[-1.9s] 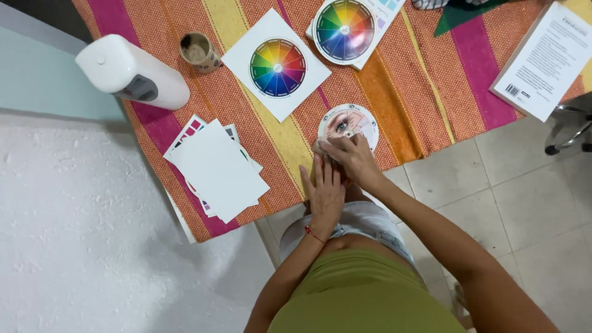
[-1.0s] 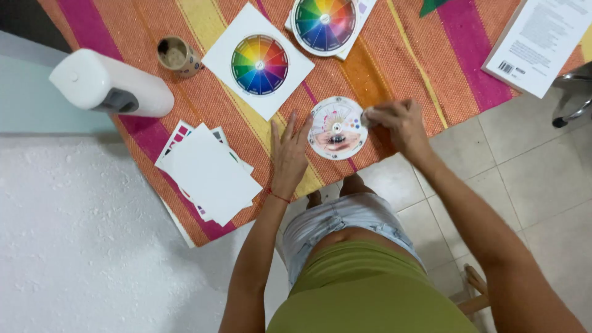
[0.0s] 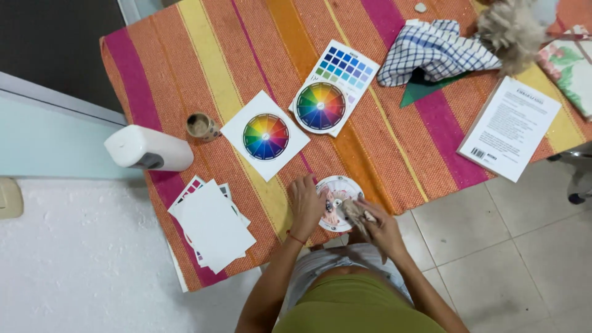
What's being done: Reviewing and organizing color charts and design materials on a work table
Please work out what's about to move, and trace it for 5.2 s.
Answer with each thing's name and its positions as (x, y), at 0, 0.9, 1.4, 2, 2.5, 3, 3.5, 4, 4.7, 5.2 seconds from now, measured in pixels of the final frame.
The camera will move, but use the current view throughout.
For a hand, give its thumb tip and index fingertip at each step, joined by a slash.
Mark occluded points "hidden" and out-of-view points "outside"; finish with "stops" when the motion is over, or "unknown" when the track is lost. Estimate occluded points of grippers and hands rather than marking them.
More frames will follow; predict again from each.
beige cleaning rag: (357, 215) (387, 215) (335, 238) (415, 205) (427, 180) (313, 187) (408, 163) (432, 210) (321, 204) (368, 156)
round wheel with eye picture: (339, 203) (292, 88) stops
blue and purple swatch card: (215, 227) (210, 225) (203, 236) (215, 231) (345, 177) (362, 182) (356, 189) (367, 192) (339, 189) (335, 193)
left hand: (329, 193)/(316, 177) (250, 182)/(215, 176) (230, 209)/(200, 200) (213, 226)/(204, 226) (315, 177)/(302, 177) (339, 217)/(332, 207) (336, 217)/(330, 202) (342, 178)/(330, 170) (334, 237)/(334, 230) (337, 236)/(335, 222)
right hand: (360, 223)/(354, 204) (385, 213)/(382, 194) (332, 238)/(329, 218) (412, 204)/(417, 185) (424, 181)/(426, 158) (325, 187)/(314, 173) (407, 170)/(407, 156) (433, 212)/(448, 192) (325, 212)/(313, 199) (375, 165)/(361, 151)

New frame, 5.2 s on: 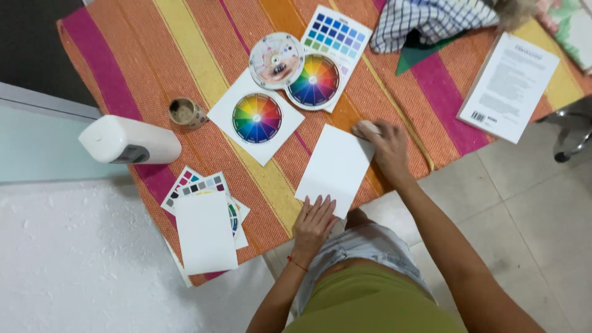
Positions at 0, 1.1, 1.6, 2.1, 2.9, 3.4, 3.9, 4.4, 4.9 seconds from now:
beige cleaning rag: (365, 130) (383, 172) (329, 212) (392, 196) (305, 163) (330, 150) (371, 157) (420, 191) (302, 198)
blue and purple swatch card: (335, 171) (229, 50) stops
pink and green swatch card: (206, 232) (206, 232) (201, 245) (299, 182) (327, 176) (323, 176) (325, 181) (332, 171) (333, 177)
left hand: (340, 215)/(337, 201) (255, 211)/(222, 210) (220, 272)/(219, 266) (274, 191)/(282, 184) (299, 197)/(284, 182) (299, 197)/(282, 181) (299, 201)/(283, 185) (299, 195)/(294, 195) (324, 222)/(323, 226)
right hand: (373, 139)/(358, 125) (392, 170)/(379, 154) (333, 210)/(321, 200) (395, 193)/(401, 172) (299, 168)/(291, 155) (317, 176)/(308, 161) (376, 172)/(375, 158) (422, 190)/(430, 169) (308, 209)/(292, 194)

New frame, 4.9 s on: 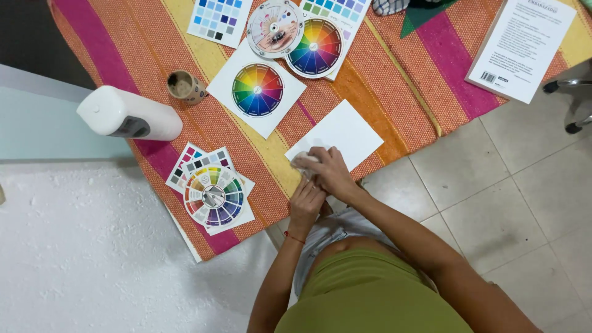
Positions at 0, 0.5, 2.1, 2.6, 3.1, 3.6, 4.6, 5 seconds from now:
beige cleaning rag: (304, 164) (472, 96) (355, 195) (391, 126) (337, 129) (327, 140) (352, 126) (373, 126)
pink and green swatch card: (336, 142) (343, 105) hidden outside outside outside hidden hidden
two-sided color mixing wheel: (214, 196) (214, 196) (194, 218) (379, 155) (359, 151) (343, 131) (332, 135) (333, 134)
left hand: (328, 186)/(327, 190) (309, 129)/(313, 121) (181, 215)/(180, 217) unknown
right hand: (311, 174)/(295, 159) (479, 100)/(486, 73) (360, 196)/(351, 182) (394, 132)/(391, 116) (334, 138)/(325, 125) (331, 152)/(320, 136) (359, 137)/(348, 122) (375, 135)/(366, 121)

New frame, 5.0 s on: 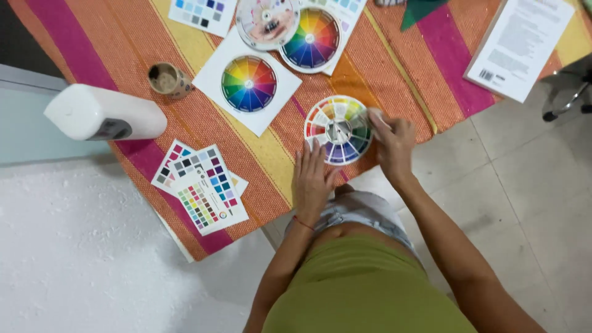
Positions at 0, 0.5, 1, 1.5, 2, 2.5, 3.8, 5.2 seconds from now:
beige cleaning rag: (376, 119) (326, 158) (349, 122) (375, 184) (422, 144) (299, 145) (313, 120) (359, 152)
two-sided color mixing wheel: (339, 130) (343, 129) (342, 132) (361, 157) (357, 159) (339, 141) (336, 151) (349, 154)
left hand: (343, 168)/(324, 147) (317, 137)/(316, 110) (315, 136)/(315, 114) (354, 190)/(340, 137) (325, 156)/(323, 151) (329, 179)/(325, 172) (335, 185)/(332, 168) (320, 138)/(314, 127)
right hand: (378, 129)/(369, 113) (334, 168)/(320, 161) (355, 133)/(344, 119) (391, 196)/(371, 178) (420, 150)/(431, 129) (301, 155)/(290, 144) (325, 125)/(317, 107) (367, 166)/(358, 147)

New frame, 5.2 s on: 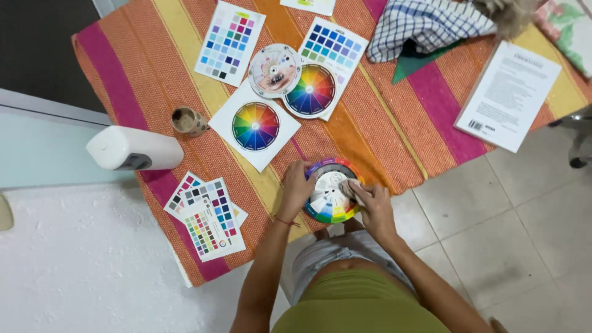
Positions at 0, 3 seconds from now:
beige cleaning rag: (352, 190) (394, 184)
two-sided color mixing wheel: (332, 191) (344, 39)
small riveted swatch deck: (206, 231) (327, 180)
right hand: (360, 203)/(350, 184) (405, 189)/(391, 172)

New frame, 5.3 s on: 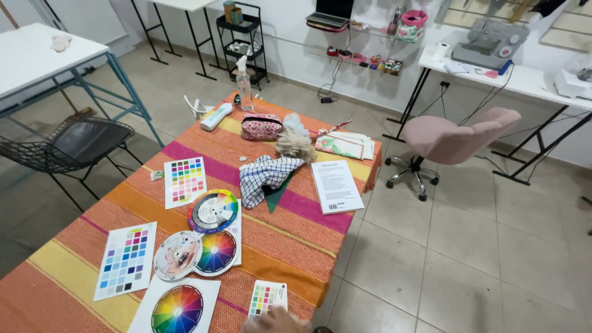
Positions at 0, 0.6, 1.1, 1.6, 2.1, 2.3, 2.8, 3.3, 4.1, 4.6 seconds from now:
beige cleaning rag: hidden hidden (274, 328) (291, 326) outside (324, 305) (241, 306) (272, 262) (243, 298) outside
small riveted swatch deck: (268, 301) (270, 302) (266, 305) (274, 312) (262, 317) (252, 303) (253, 324) (257, 318) (248, 328) (252, 321)
right hand: (261, 330)/(253, 311) outside/(272, 320) outside/(262, 327) outside/(280, 324) outside (340, 316)/(323, 301) (251, 313)/(234, 305) (275, 268)/(268, 255) (255, 302)/(240, 295) outside

